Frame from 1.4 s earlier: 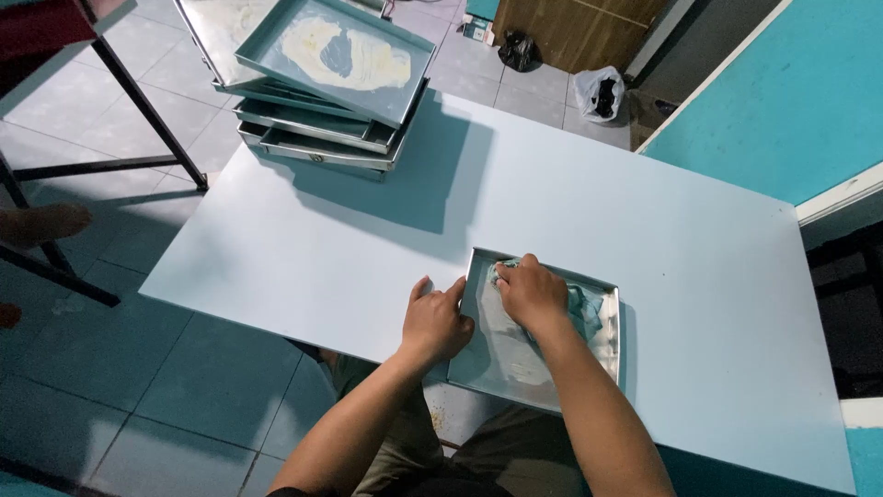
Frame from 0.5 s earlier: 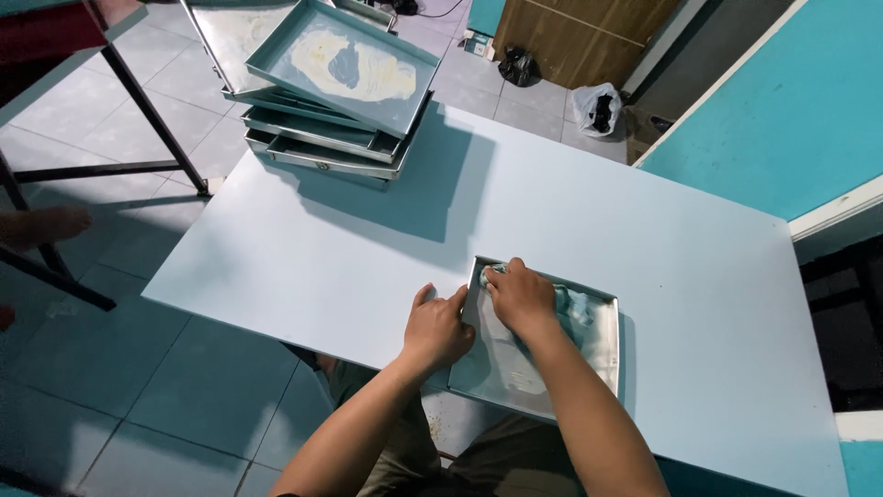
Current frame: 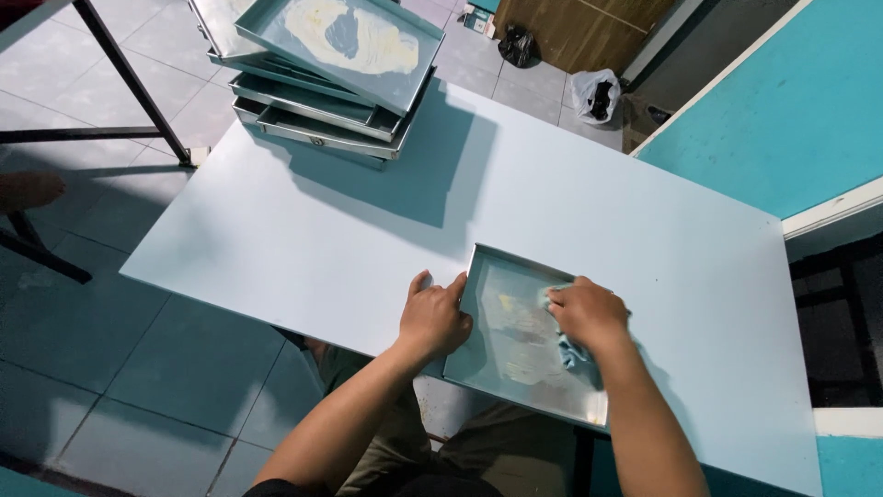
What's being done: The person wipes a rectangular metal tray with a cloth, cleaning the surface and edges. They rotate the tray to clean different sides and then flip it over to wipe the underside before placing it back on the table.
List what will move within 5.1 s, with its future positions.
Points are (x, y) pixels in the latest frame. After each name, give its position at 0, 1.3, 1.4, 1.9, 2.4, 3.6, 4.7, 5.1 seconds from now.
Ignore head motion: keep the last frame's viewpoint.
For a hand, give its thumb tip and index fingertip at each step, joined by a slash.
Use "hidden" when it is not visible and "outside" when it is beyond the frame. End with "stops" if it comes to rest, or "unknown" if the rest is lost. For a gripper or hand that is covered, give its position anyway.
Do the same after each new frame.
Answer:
light blue cloth: (570, 329) (549, 301) (554, 303) (567, 302) (542, 302) (590, 330) (590, 346) (588, 332)
right hand: (553, 306)/(550, 301) (489, 294)/(495, 299) (512, 300)/(509, 306) (513, 293)/(511, 295) (476, 297)/(480, 301) (567, 304)/(567, 312) (568, 320)/(565, 328) (559, 304)/(556, 303)

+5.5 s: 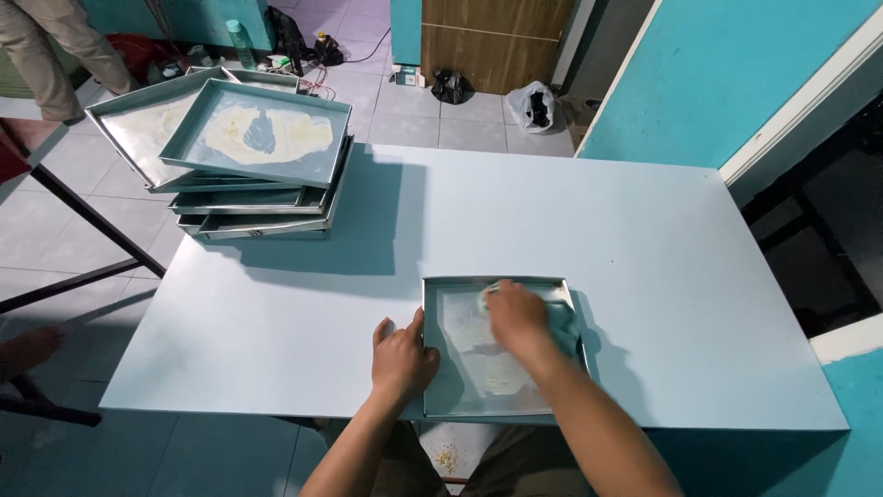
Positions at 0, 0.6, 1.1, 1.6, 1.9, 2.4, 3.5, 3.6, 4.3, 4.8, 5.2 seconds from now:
light blue cloth: (546, 316) (547, 333) (521, 327) (521, 320) (502, 319) (558, 346) (514, 320) (514, 318) (538, 331) (570, 337) (568, 342)
right hand: (493, 303)/(494, 312) (519, 307)/(519, 315) (489, 314)/(488, 319) (471, 316)/(468, 315) (442, 328)/(441, 325) (545, 324)/(543, 327) (464, 316)/(466, 320) (463, 319)/(465, 318) (496, 333)/(503, 336) (550, 310)/(551, 321) (557, 328)/(556, 335)

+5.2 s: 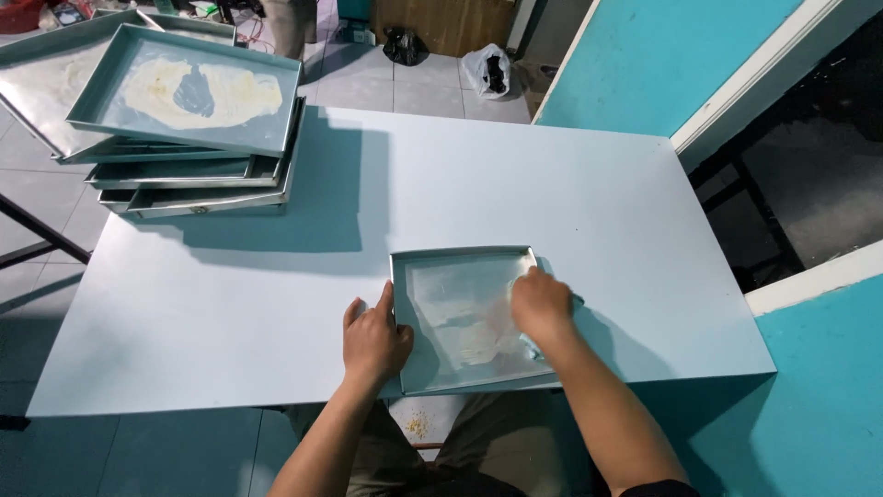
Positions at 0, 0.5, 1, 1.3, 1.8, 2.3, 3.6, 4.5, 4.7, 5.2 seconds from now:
light blue cloth: (541, 311) (530, 308) (505, 319) (516, 303) (496, 321) (513, 299) (491, 303) (478, 307) (491, 305) (472, 300)
right hand: (531, 297)/(528, 304) (496, 314)/(498, 319) (462, 328)/(466, 332) (498, 297)/(498, 307) (451, 326)/(454, 329) (480, 296)/(485, 302) (430, 308)/(445, 311) (443, 335)/(428, 332) (478, 298)/(475, 302) (416, 313)/(411, 313)

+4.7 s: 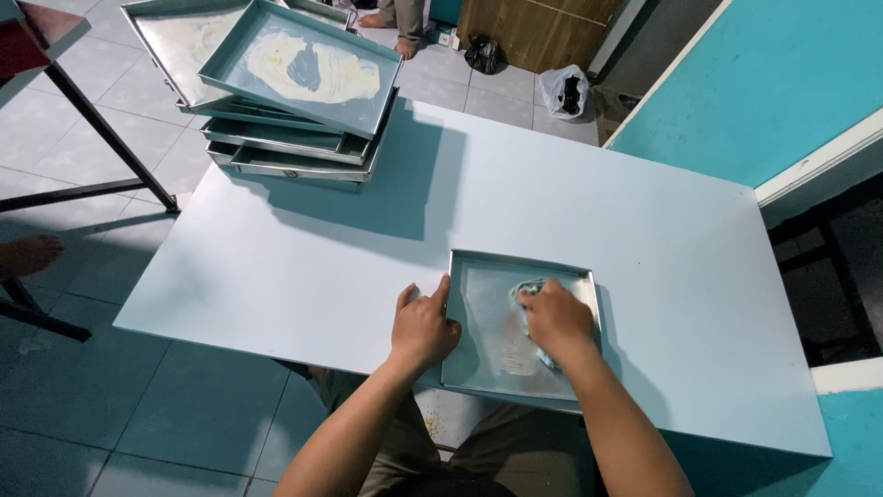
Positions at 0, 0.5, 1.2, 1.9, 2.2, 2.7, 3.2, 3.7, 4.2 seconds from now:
light blue cloth: (542, 318) (524, 309) (533, 304) (539, 302) (523, 307) (565, 301) (539, 294) (586, 330) (578, 335)
right hand: (531, 308)/(525, 311) (467, 309)/(461, 309) (471, 293)/(467, 298) (474, 273)/(477, 279) (485, 322)/(473, 314) (539, 293)/(529, 290) (516, 288)/(513, 280) (562, 316)/(559, 322) (562, 323)/(558, 329)

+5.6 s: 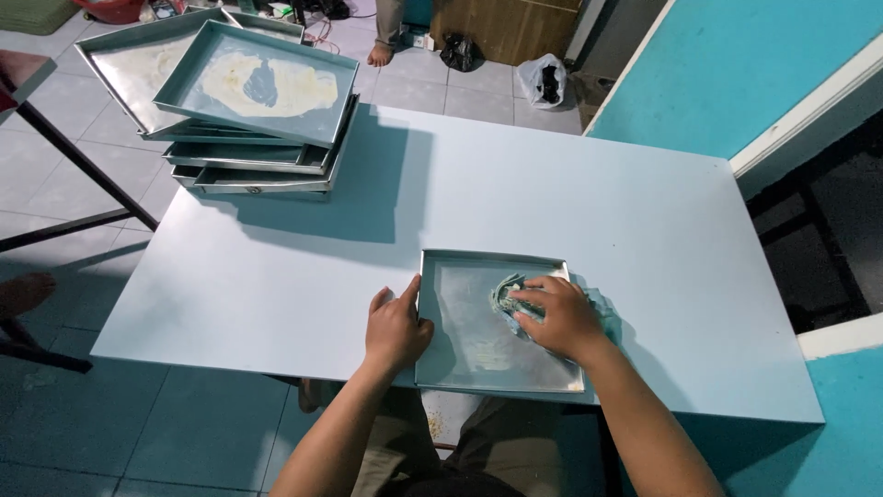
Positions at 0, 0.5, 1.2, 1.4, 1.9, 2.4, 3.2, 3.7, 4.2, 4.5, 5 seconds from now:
light blue cloth: (552, 304) (528, 304) (552, 301) (526, 291) (493, 284) (492, 293) (533, 276) (551, 282) (546, 282) (558, 289) (545, 303)
right hand: (518, 313)/(512, 297) (458, 318)/(453, 309) (542, 313)/(535, 312) (498, 308)/(491, 304) (428, 270)/(423, 266) (434, 307)/(426, 303) (494, 264)/(495, 273) (514, 279)/(517, 287) (512, 277)/(517, 281) (522, 282)/(524, 294) (514, 304)/(517, 311)

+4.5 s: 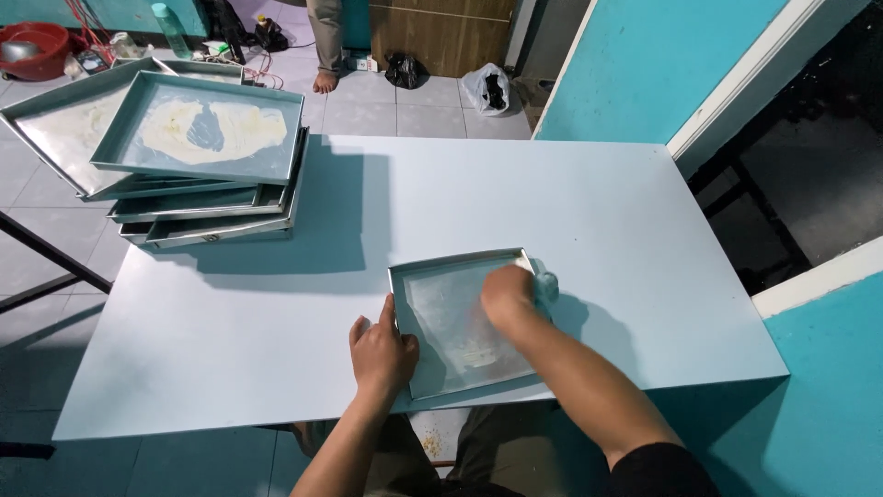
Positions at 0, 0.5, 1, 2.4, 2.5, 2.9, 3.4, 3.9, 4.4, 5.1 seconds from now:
light blue cloth: (533, 290) (523, 305) (512, 317) (505, 288) (500, 306) (492, 309) (507, 301) (506, 300) (479, 326) (475, 331)
left hand: (405, 338)/(392, 299) (405, 340)/(392, 299) (407, 339)/(393, 300) (407, 338)/(391, 298) (407, 338)/(391, 300) (404, 340)/(392, 298) (402, 339)/(378, 308) (403, 379)/(393, 381) (398, 376)/(391, 377) (402, 372)/(392, 374)
right hand: (498, 289)/(501, 300) (493, 311)/(497, 318) (461, 316)/(461, 323) (479, 292)/(475, 278) (445, 314)/(441, 297) (475, 318)/(467, 311) (478, 318)/(471, 302) (480, 313)/(474, 303) (428, 354)/(409, 346) (425, 361)/(409, 362)

